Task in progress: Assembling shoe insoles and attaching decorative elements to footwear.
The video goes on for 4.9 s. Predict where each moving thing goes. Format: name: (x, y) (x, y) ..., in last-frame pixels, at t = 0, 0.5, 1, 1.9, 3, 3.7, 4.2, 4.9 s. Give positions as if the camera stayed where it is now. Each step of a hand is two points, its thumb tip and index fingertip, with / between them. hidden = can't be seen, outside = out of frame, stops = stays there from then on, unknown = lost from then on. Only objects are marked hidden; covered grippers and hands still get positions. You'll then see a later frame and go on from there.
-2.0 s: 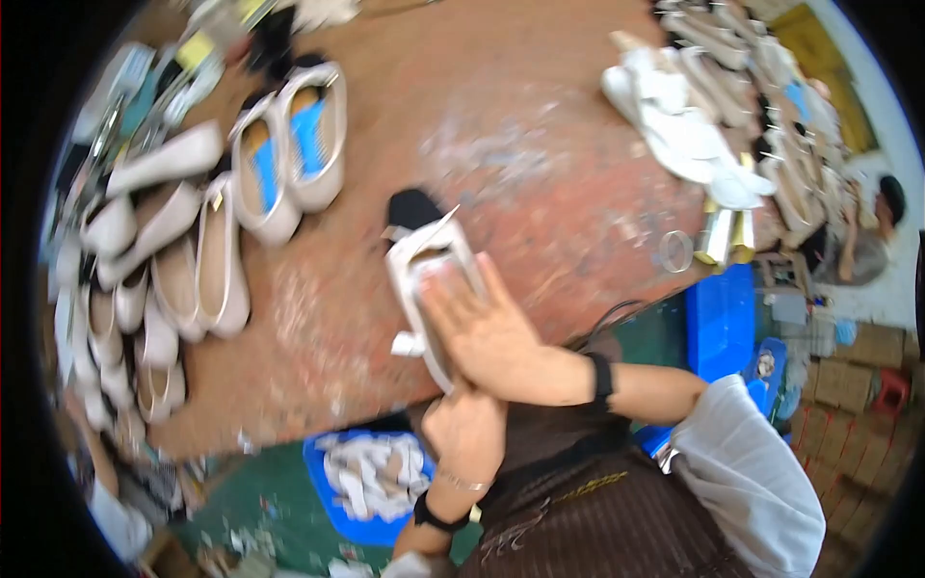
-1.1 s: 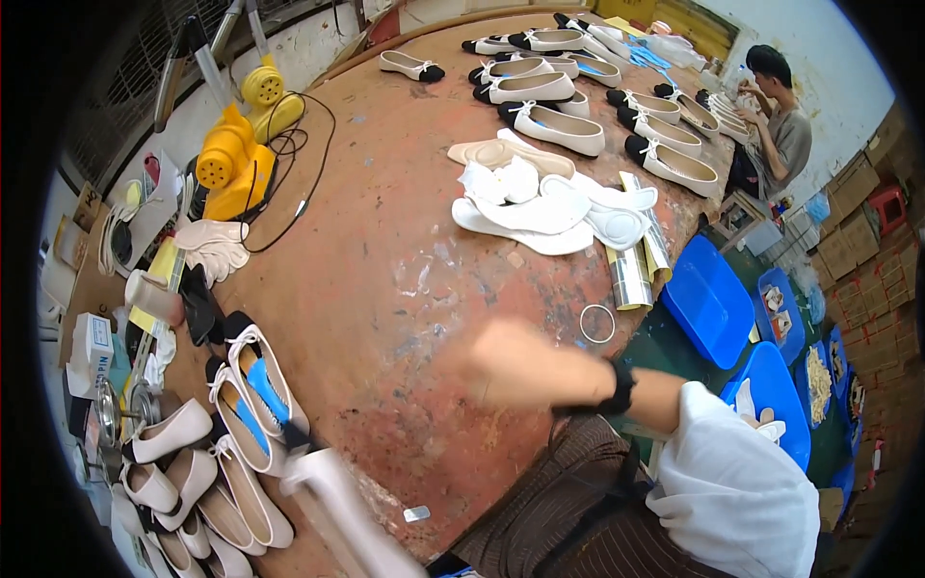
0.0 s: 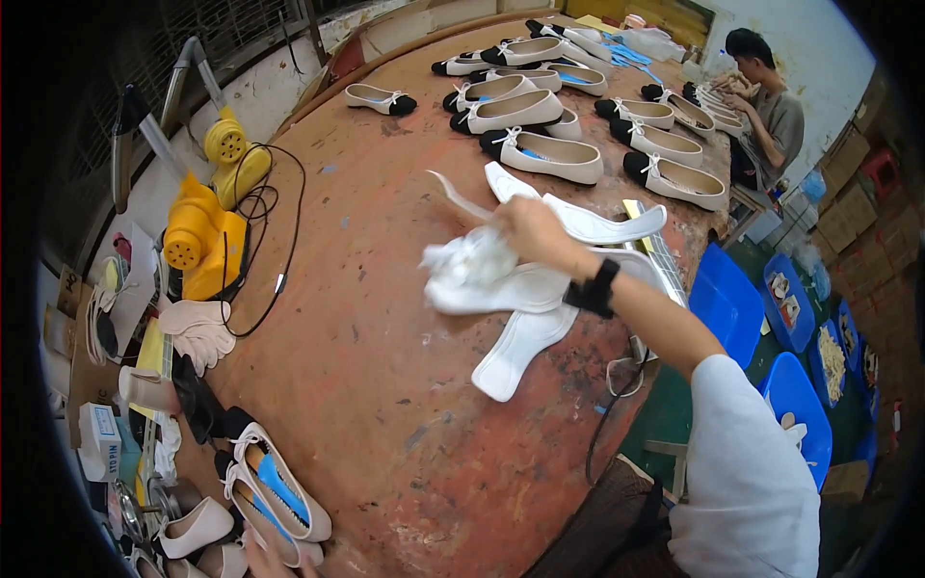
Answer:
white and beige insole: (462, 199) (383, 287) (383, 287) hidden hidden hidden hidden hidden
crumpled white tissue: (470, 260) (416, 316) (416, 316) hidden hidden hidden hidden hidden
bunch of white and beige insoles: (578, 217) (573, 215) (541, 117) hidden hidden hidden hidden hidden
left hand: (307, 554)/(263, 526) (323, 530)/(294, 516) (376, 573)/(342, 560) unknown
right hand: (505, 234)/(497, 219) (534, 217)/(537, 203) (578, 119)/(559, 98) (431, 312)/(389, 287) outside outside outside outside

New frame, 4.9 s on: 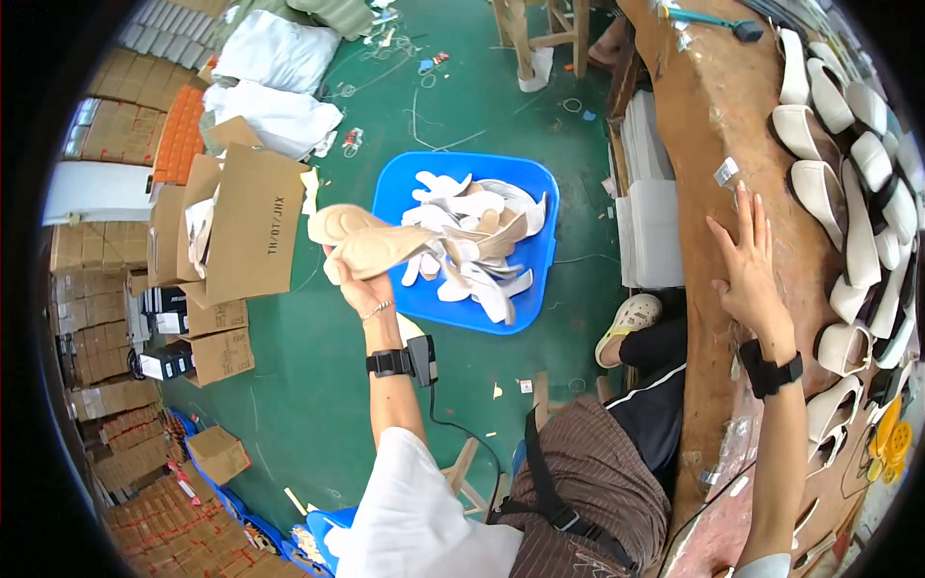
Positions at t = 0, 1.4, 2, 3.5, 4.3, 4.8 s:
cream ballet flat with black toe: (811, 444) (811, 444) (811, 444) (755, 485) (764, 495) (752, 488)
bunch of white and beige insoles: hidden (811, 541) (763, 522) (776, 561) stops
beige padded insole: (379, 250) (833, 507) (788, 499) stops
beige padded insole: (351, 225) (865, 501) (824, 482) stops
beige padded insole: hidden hidden hidden (745, 531) (735, 495) (733, 494)
left hand: (331, 258)/(325, 241) (874, 442)/(874, 447) (800, 494)/(801, 456) (716, 492)/(796, 435) (708, 499)/(794, 433) (747, 460)/(752, 443)
right hand: (726, 282)/(716, 223) outside (754, 556)/(763, 556) (735, 518)/(755, 507) (727, 474)/(740, 454) (720, 478)/(727, 457)

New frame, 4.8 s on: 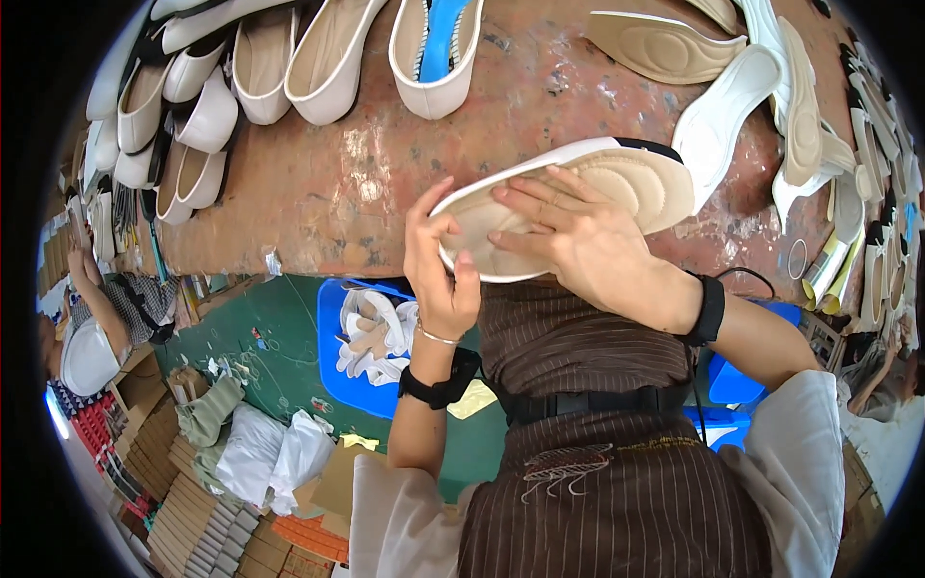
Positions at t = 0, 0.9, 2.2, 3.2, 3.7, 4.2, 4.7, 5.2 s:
cream ballet flat with black toe: (542, 210) (575, 193) (585, 161) (285, 71) hidden hidden hidden hidden
cream ballet flat with black toe: (438, 51) (438, 51) (438, 51) (438, 51) (438, 51) (533, 179) (508, 230) (517, 233)
beige padded insole: (585, 202) (596, 156) hidden hidden hidden hidden hidden hidden
white and beige insole: (723, 123) (723, 123) (723, 123) (708, 112) (772, 193) (830, 250) (581, 240) (558, 245)
left hand: (467, 244)/(456, 223) (573, 202)/(545, 196) (606, 299)/(596, 275) (303, 309)/(270, 267) (410, 40)/(372, 4) (459, 275)/(454, 259) (501, 300)/(368, 237) (497, 312)/(383, 219)
right hand: (525, 253)/(501, 233) (588, 192)/(639, 165) (601, 190)/(603, 145) (739, 125)/(753, 116) (796, 188)/(774, 129) (851, 217)/(836, 153) (506, 279)/(489, 260) (488, 277)/(468, 251)

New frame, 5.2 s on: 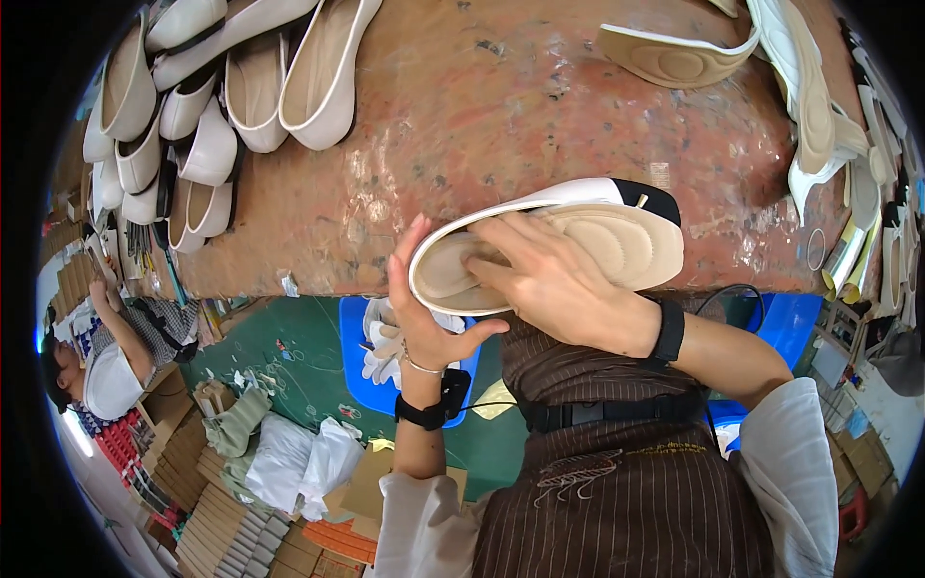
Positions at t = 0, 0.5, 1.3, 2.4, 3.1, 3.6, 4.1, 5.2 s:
cream ballet flat with black toe: (528, 246) (537, 243) (608, 182) (604, 175) hidden hidden hidden hidden
white and beige insole: (571, 253) (582, 239) (628, 238) hidden hidden hidden hidden hidden
left hand: (513, 325)/(391, 243) (454, 282)/(441, 256) (619, 315)/(610, 274) (617, 317)/(610, 266) (154, 199)/(123, 179) (198, 99)/(128, 92) (533, 218)/(484, 152) (503, 207)/(474, 155)
right hand: (502, 290)/(479, 266) (496, 289)/(473, 266) (635, 266)/(628, 239) (601, 166)/(603, 130) (716, 217)/(716, 175) (667, 216)/(684, 175) (666, 209)/(681, 171) (829, 282)/(833, 247)

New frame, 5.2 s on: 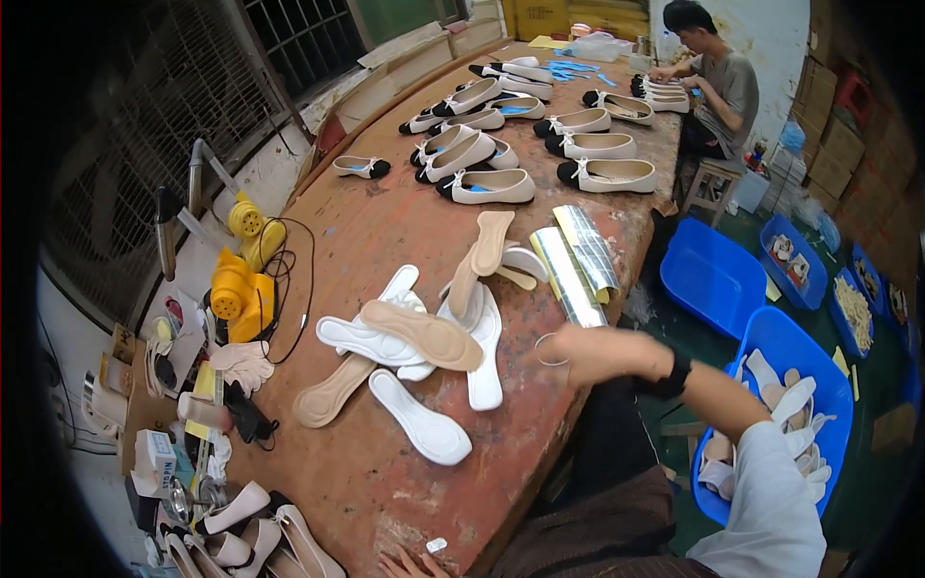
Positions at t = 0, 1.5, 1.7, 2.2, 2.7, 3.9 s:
cream flat with blue lining: (487, 186) (368, 406) (315, 439) (338, 477) (348, 498) hidden
pair of cream flats with blue lining: (455, 152) (455, 152) (449, 154) (459, 178) (441, 178) (331, 463)
left hand: (426, 553)/(395, 545) (367, 421)/(377, 421) (338, 502)/(347, 499) (413, 537)/(379, 544) (415, 520)/(393, 532) (320, 517)/(316, 519)
right hand: (547, 378)/(523, 365) (435, 242)/(424, 243) (460, 160)/(448, 149) (466, 156)/(467, 158) (462, 135)/(449, 142) (500, 169)/(500, 157)

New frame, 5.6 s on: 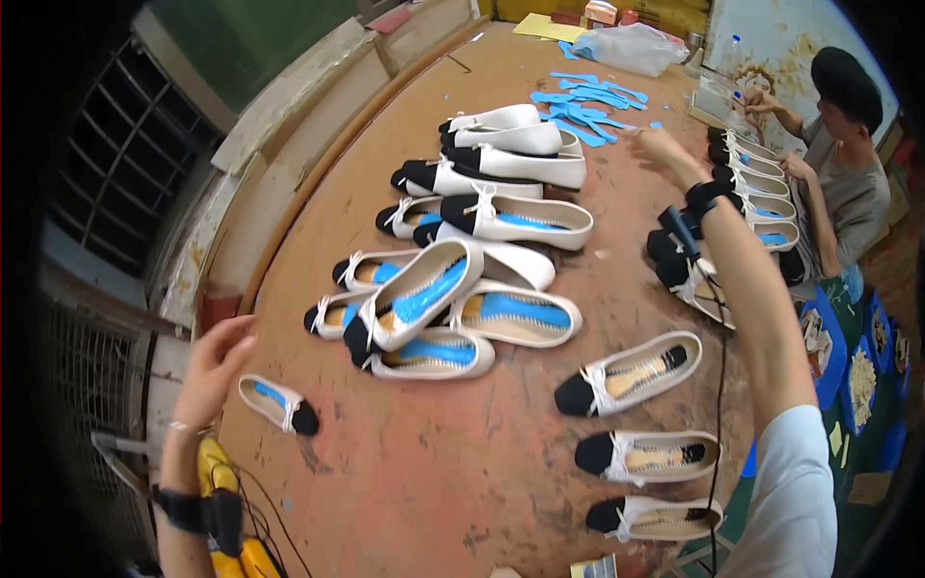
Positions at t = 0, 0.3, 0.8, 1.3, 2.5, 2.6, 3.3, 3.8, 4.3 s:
heap of cream flats with blue lining: (462, 246) (474, 256) (484, 267) (453, 368) (382, 525) stops
cream flat with blue lining: (279, 405) (279, 405) (279, 405) (279, 405) (264, 411) (262, 414) (256, 440) (294, 490) (294, 490)
unlined cream flat with black toe: (630, 374) (630, 374) (630, 374) (630, 374) (635, 394) (650, 372) hidden hidden hidden
unlined cream flat with black toe: (647, 455) (647, 455) (647, 455) (647, 455) (652, 464) (664, 425) hidden hidden hidden
unlined cream flat with black toe: (653, 517) (653, 517) (653, 517) (653, 517) (653, 517) (653, 517) (680, 453) (665, 395) (665, 395)
left hand: (247, 355)/(247, 330) (384, 248)/(377, 239) (410, 255)/(418, 229) (373, 431)/(374, 407) (278, 457)/(278, 441) (280, 466)/(279, 454) (274, 476)/(268, 463) outside outside
right hand: (624, 127)/(625, 135) (544, 105)/(554, 92) (532, 139)/(521, 118) (488, 315)/(468, 298) (659, 436)/(635, 411) (670, 405)/(652, 396) (717, 434)/(699, 416) (582, 567)/(568, 558) outside

